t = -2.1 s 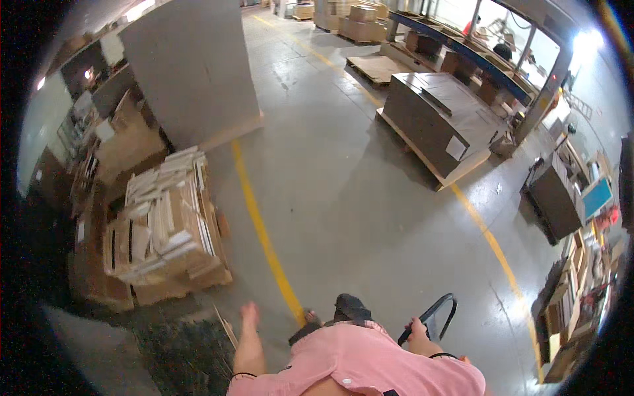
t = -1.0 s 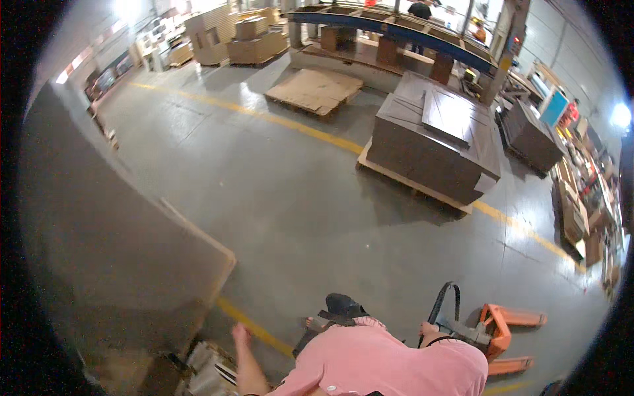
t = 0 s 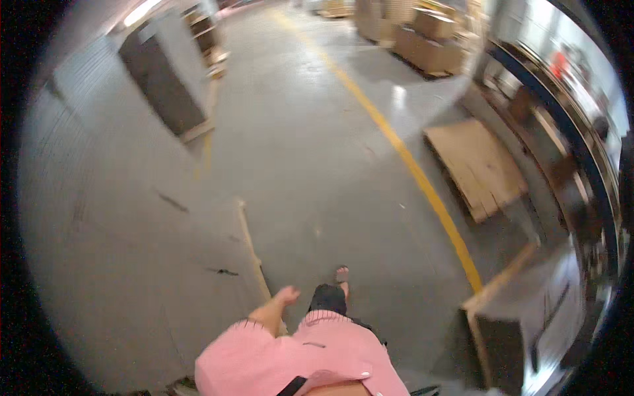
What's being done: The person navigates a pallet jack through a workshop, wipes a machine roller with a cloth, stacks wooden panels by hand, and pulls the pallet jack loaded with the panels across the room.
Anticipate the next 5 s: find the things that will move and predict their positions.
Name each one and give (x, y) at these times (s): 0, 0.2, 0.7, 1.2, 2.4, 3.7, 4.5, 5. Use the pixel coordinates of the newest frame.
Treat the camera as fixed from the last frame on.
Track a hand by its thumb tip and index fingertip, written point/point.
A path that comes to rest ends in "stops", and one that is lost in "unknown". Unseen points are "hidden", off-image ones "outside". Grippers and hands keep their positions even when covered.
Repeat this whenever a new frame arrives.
orange pallet jack: (426, 391) (429, 377) (435, 331) (436, 262) (291, 68) (312, 14) (337, 21) (322, 34)
left hand: (300, 292)/(295, 294) (335, 210)/(330, 213) (364, 156)/(361, 162) (400, 136)/(398, 140) (341, 58)/(346, 52) (326, 22)/(329, 18) (317, 19)/(324, 19) (292, 24)/(299, 25)
right hand: (414, 377)/(409, 379) (441, 320)/(437, 323) (448, 226)/(449, 231) (383, 224)/(382, 235) (301, 45)/(299, 48) (291, 9)/(288, 11) (295, 7)/(294, 9) (256, 21)/(255, 25)

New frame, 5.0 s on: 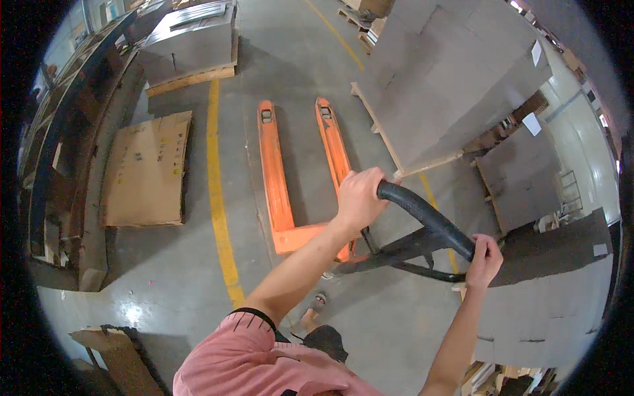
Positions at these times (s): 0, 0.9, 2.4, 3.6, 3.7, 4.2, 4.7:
orange pallet jack: (312, 236) (346, 118) (328, 26) (330, 20) (332, 20) (333, 10) outside
left hand: (397, 184)/(380, 186) (377, 73)/(370, 69) (329, 4)/(326, 2) outside outside outside outside
right hand: (481, 236)/(477, 237) (441, 72)/(437, 77) (370, 1)/(370, 6) outside/(384, 2) outside/(383, 1) outside outside

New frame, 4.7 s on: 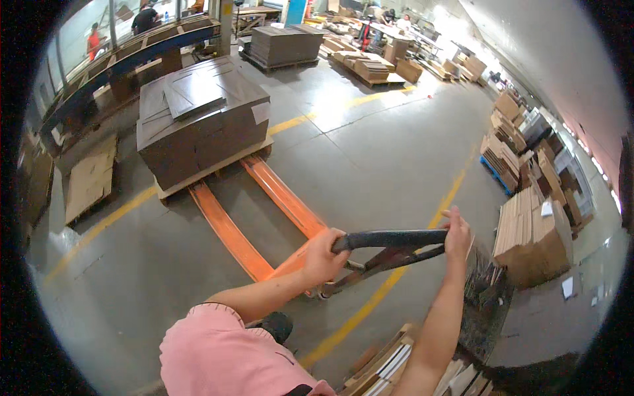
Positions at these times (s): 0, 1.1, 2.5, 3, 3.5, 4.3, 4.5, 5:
orange pallet jack: (297, 259) (292, 137) (239, 143) (249, 126) (244, 155) (259, 148) (245, 158) (207, 226)
pallet stacked with gray panels: (203, 121) (203, 121) (203, 121) (203, 121) (203, 121) (247, 89) (230, 100) (193, 119)
left hand: (351, 251)/(348, 242) (250, 157)/(244, 158) (309, 243)/(299, 236) (235, 146)/(229, 150) (320, 295)/(303, 297) (309, 263)/(308, 274) (302, 275)/(305, 285) (310, 170)/(306, 178)
right hand: (456, 211)/(447, 213) (291, 76)/(289, 88) (328, 191)/(337, 192) (270, 99)/(275, 108) (347, 253)/(340, 252) (367, 203)/(361, 203) (362, 169)/(354, 169) (392, 184)/(392, 187)

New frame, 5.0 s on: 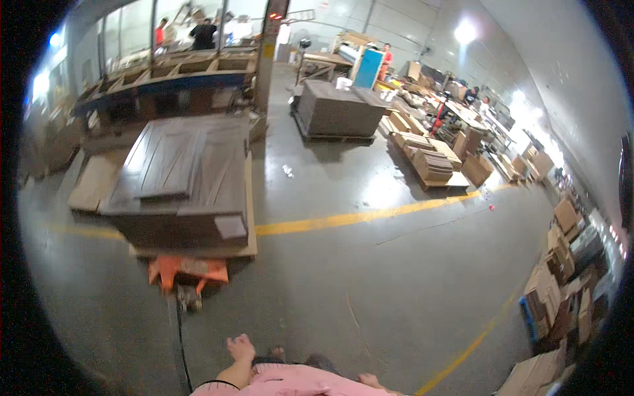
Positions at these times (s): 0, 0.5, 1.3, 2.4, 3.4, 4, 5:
left hand: (244, 338)/(240, 340) (291, 245)/(283, 253) (367, 143)/(362, 149) (393, 105)/(391, 106) (377, 92)/(373, 91) (365, 86)/(363, 87) (337, 71)/(337, 73)
right hand: (357, 378)/(358, 379) (369, 299)/(368, 303) (398, 230)/(400, 235) (421, 154)/(422, 157) (406, 116)/(405, 118) (383, 94)/(383, 96) (356, 79)/(357, 81)

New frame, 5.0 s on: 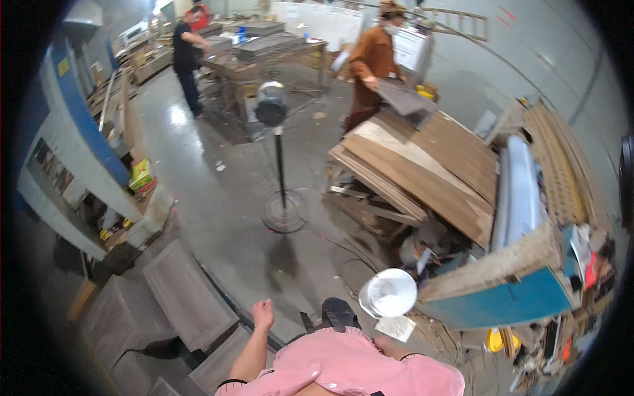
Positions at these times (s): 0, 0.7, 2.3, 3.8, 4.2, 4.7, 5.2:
left hand: (269, 301)/(267, 304) (229, 289)/(233, 299) (228, 75)/(230, 76) (325, 44)/(325, 45) (286, 32)/(284, 32) (296, 33)/(297, 31) (315, 34)/(316, 33)
right hand: (373, 338)/(370, 343) (288, 204)/(287, 206) (253, 161)/(256, 162) (344, 102)/(343, 103) (356, 95)/(355, 98) (345, 81)/(343, 83) (345, 65)/(346, 67)

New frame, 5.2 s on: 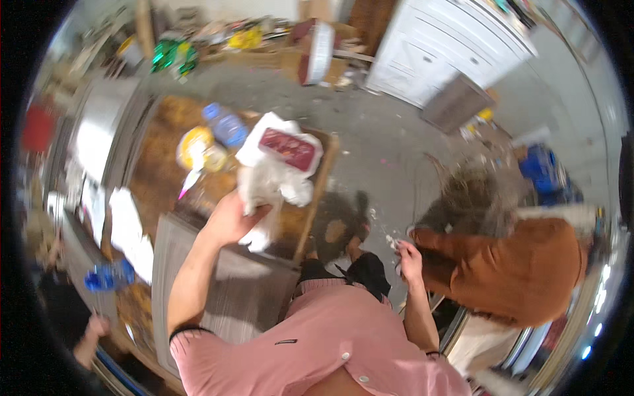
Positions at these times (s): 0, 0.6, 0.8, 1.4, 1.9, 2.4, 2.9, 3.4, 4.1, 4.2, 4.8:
white cloth: (260, 198) (442, 163) (457, 144) (500, 110) (523, 126) (547, 158) (565, 189) (556, 226) (535, 285) (535, 287) (532, 298)
white cloth: (256, 188) (429, 134) (449, 120) (502, 93) (529, 117) (552, 151) (558, 176) (559, 203) (532, 271) stops
left hand: (265, 210)/(263, 192) (440, 137)/(436, 136) (458, 111)/(451, 111) (505, 93)/(502, 92) (528, 120)/(527, 120) (551, 154)/(548, 155) (561, 180)/(556, 182) (560, 203)/(557, 205) (532, 267)/(532, 274) stops
right hand: (399, 245)/(397, 241) (458, 149)/(453, 149) (472, 137)/(465, 137) (502, 123)/(499, 119) (525, 136)/(524, 132) (547, 161)/(545, 163) (563, 196)/(564, 195) (556, 227)/(554, 231) (537, 281)/(534, 281) (538, 282)/(536, 281) (535, 295)/(530, 296)

